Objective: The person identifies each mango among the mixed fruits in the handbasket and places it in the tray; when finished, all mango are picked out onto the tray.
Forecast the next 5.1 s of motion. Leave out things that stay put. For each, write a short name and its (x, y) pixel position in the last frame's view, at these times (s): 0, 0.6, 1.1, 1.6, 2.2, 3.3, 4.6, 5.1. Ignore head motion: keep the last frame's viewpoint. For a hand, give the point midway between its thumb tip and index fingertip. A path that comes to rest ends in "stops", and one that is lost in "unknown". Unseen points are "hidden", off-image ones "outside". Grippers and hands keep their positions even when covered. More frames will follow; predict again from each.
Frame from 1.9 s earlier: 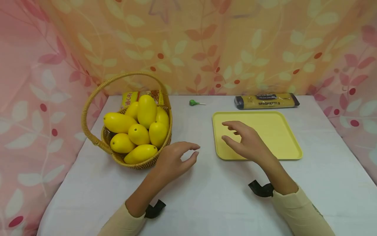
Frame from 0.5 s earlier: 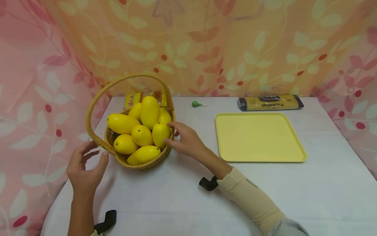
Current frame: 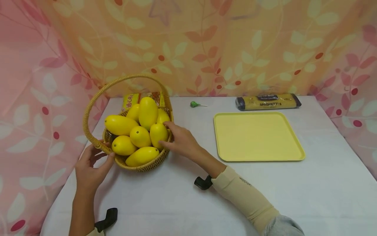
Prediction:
yellow mango: (158, 136) (158, 135) (159, 130) (171, 120) (202, 107) (221, 115) stops
right hand: (159, 134) (158, 134) (159, 128) (172, 119) (202, 103) (222, 108) (226, 104) (181, 117)

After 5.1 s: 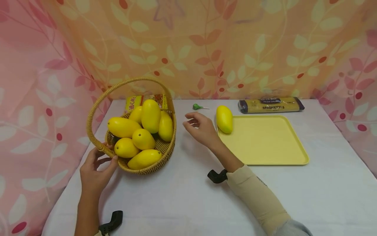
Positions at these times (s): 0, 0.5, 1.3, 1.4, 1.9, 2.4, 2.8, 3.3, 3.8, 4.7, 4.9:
yellow mango: (151, 116) (151, 116) (151, 115) (152, 115) (156, 114) (160, 119) (164, 122) (176, 121) (199, 113) (240, 104) (243, 110)
right hand: (184, 120) (159, 113) (153, 112) (153, 112) (157, 110) (161, 112) (165, 115) (179, 113) (204, 106) (248, 96) (249, 102)

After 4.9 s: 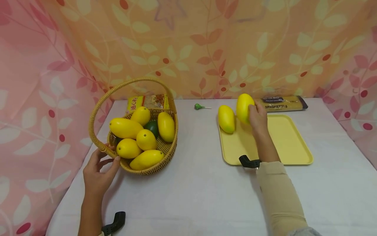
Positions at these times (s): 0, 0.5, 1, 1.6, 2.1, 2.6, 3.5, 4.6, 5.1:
yellow mango: (245, 109) (243, 117) (243, 119) stops
yellow mango: (146, 140) (146, 140) (146, 140) (146, 140) (146, 140) (146, 140) (146, 140) (147, 130) (151, 129)
right hand: (251, 101) (247, 110) (248, 111) (248, 111) (246, 111) (241, 104) (152, 140) (147, 125) (153, 122)

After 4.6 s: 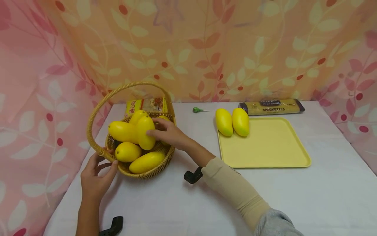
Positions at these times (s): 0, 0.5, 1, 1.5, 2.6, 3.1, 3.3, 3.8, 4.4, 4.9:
yellow mango: (145, 132) (150, 132) (165, 129) (191, 121) (246, 109) (261, 115) (259, 118) (258, 121) stops
right hand: (146, 128) (151, 124) (168, 121) (194, 113) (250, 102) (265, 108) (265, 112) (264, 114) stops

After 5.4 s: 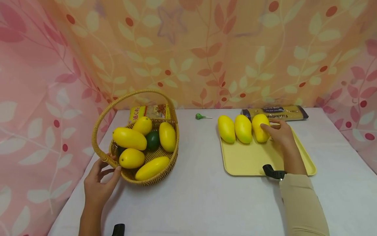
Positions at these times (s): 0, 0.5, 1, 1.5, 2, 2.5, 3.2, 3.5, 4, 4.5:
yellow mango: (153, 168) (153, 168) (152, 168) (148, 169) (150, 157) (150, 153) (149, 154) (150, 154) (158, 150) (177, 137)
right hand: (268, 122) (231, 121) (159, 159) (152, 168) (143, 152) (146, 151) (146, 151) (146, 151) (159, 143) (182, 126)

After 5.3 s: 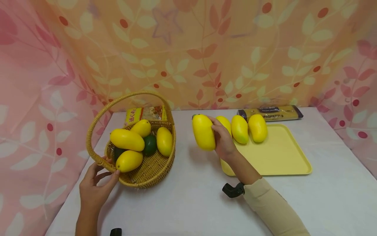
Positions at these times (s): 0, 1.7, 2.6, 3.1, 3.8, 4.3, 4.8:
yellow mango: (204, 132) (279, 126) (274, 127) stops
right hand: (207, 121) (285, 118) (279, 122) (283, 121) (275, 112) (186, 141) (131, 165)

